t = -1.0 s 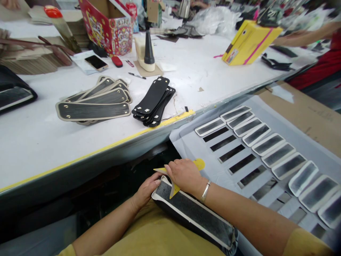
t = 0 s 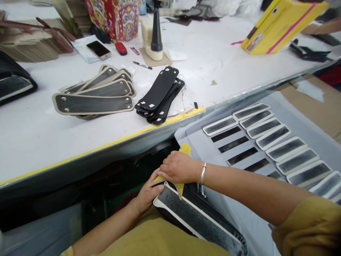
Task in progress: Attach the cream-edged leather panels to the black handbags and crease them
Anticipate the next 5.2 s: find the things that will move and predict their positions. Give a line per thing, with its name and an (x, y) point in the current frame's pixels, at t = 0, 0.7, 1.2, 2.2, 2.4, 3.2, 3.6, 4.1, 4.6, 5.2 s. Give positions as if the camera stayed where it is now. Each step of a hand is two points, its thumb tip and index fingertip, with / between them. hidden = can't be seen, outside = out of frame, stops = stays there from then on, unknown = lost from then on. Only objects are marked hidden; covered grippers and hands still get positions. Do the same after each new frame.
yellow forked creasing tool: (176, 171) (179, 170) (177, 170) (186, 183) (189, 190) (201, 202) outside outside (144, 245) (139, 233)
black handbag with cream-edged panel: (198, 220) (200, 215) (200, 216) (204, 222) (204, 226) (199, 234) (182, 223) (190, 247) (187, 240) (189, 237)
left hand: (163, 185)/(166, 169) (163, 184)/(164, 166) (157, 184)/(159, 170) (165, 182)/(171, 174) (168, 183)/(174, 173) (175, 187)/(183, 186) (175, 190)/(182, 190) (160, 197)/(172, 189) (156, 188)/(172, 187) (161, 173)/(177, 188)
right hand: (158, 174)/(165, 172) (160, 172)/(165, 171) (158, 174)/(163, 172) (168, 179)/(172, 179) (170, 181)/(174, 181) (182, 187)/(188, 190) outside/(208, 246) (166, 253)/(161, 255) (148, 224)/(143, 227) (148, 220)/(144, 217)

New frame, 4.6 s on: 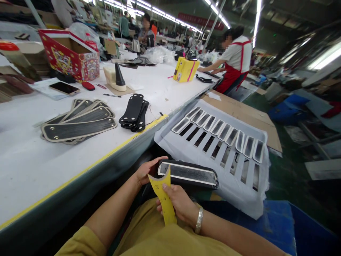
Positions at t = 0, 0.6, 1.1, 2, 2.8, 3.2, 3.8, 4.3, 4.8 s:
yellow forked creasing tool: (165, 198) (159, 193) (158, 194) (153, 190) (153, 191) (156, 196) (161, 198) (176, 198) (191, 196)
black handbag with cream-edged panel: (186, 177) (187, 175) (188, 176) (190, 175) (191, 177) (191, 179) (192, 179) (194, 179) (191, 178)
left hand: (159, 159)/(168, 158) (159, 150)/(171, 158) (162, 150)/(172, 158) (168, 148)/(175, 161) (171, 151)/(175, 161) (170, 151)/(173, 162) (168, 152)/(172, 162) (166, 153)/(170, 163) (160, 165)/(163, 159)
right hand: (163, 183)/(160, 191) (162, 179)/(158, 187) (162, 179)/(157, 187) (157, 178)/(151, 186) (157, 182)/(152, 187) (160, 183)/(155, 191) (164, 186)/(158, 191) (174, 185)/(171, 193) (189, 185)/(187, 194)

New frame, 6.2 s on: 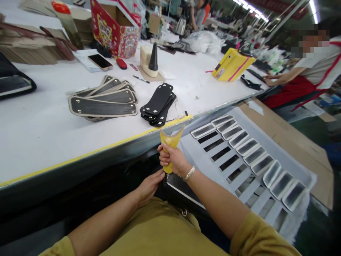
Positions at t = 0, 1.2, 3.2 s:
yellow forked creasing tool: (169, 146) (171, 146) (185, 184)
black handbag with cream-edged panel: (186, 194) (192, 193) (167, 188)
left hand: (165, 173)/(171, 166) (167, 172)/(174, 168) (183, 166)/(185, 171)
right hand: (163, 143)/(162, 149) (163, 144)/(163, 151) (161, 179)/(158, 171)

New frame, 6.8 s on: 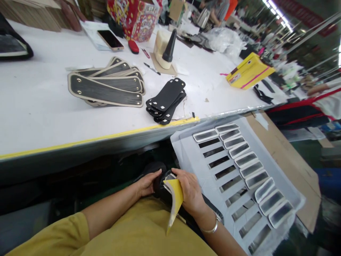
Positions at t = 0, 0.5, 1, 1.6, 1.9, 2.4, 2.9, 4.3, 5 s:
yellow forked creasing tool: (175, 194) (175, 195) (173, 197) (183, 192) (221, 178) (240, 207) (246, 224) (191, 171) (179, 173)
black handbag with cream-edged panel: (188, 201) (182, 199) (185, 199) (185, 200) (187, 203) (197, 215) (194, 213) (189, 207) (188, 208)
left hand: (163, 170)/(168, 177) (161, 172)/(164, 174) (164, 175)/(168, 173) (170, 178)/(173, 171) (171, 179)/(173, 171) (172, 179)/(174, 172) (174, 183)/(174, 173) (166, 182)/(168, 171) (154, 184)/(166, 165)
right hand: (175, 184)/(173, 178) (176, 184)/(173, 183) (176, 185)/(172, 185) (178, 187)/(181, 179) (208, 170)/(207, 170) (233, 198)/(228, 201) (232, 212)/(228, 208) (183, 163)/(178, 162) unknown

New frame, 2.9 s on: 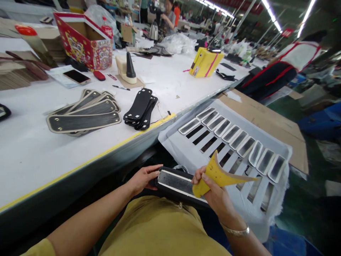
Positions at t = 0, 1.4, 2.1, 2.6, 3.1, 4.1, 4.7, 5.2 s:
yellow forked creasing tool: (214, 177) (168, 156) (161, 162) (157, 166) (147, 167) (245, 200) (173, 156) (164, 158)
left hand: (161, 172)/(163, 166) (156, 175)/(158, 166) (143, 178)/(150, 160) (162, 165)/(152, 143) (163, 165)/(153, 145) (152, 175)/(158, 169) (157, 175)/(159, 167) (155, 173)/(157, 167)
right hand: (202, 173)/(202, 172) (160, 152)/(157, 154) unknown

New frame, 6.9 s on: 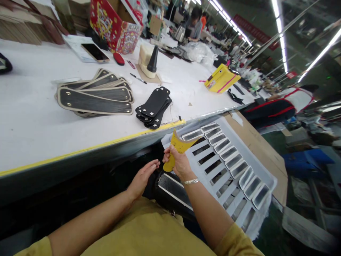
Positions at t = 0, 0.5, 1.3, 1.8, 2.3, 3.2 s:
yellow forked creasing tool: (176, 149) (170, 154) (184, 162) (163, 202) (166, 204) (167, 204)
black handbag with cream-edged panel: (180, 195) (182, 198) (180, 197) (182, 195) (184, 196) (189, 197)
left hand: (156, 165)/(159, 160) (176, 161)/(177, 157) (148, 171)/(151, 176) (156, 173)/(160, 173) (158, 174)/(160, 172) (163, 177)/(166, 173)
right hand: (171, 146)/(168, 152) (160, 155)/(160, 156) (175, 160)/(175, 169) (165, 192)/(159, 182) (169, 194)/(162, 185) (169, 193)/(164, 186)

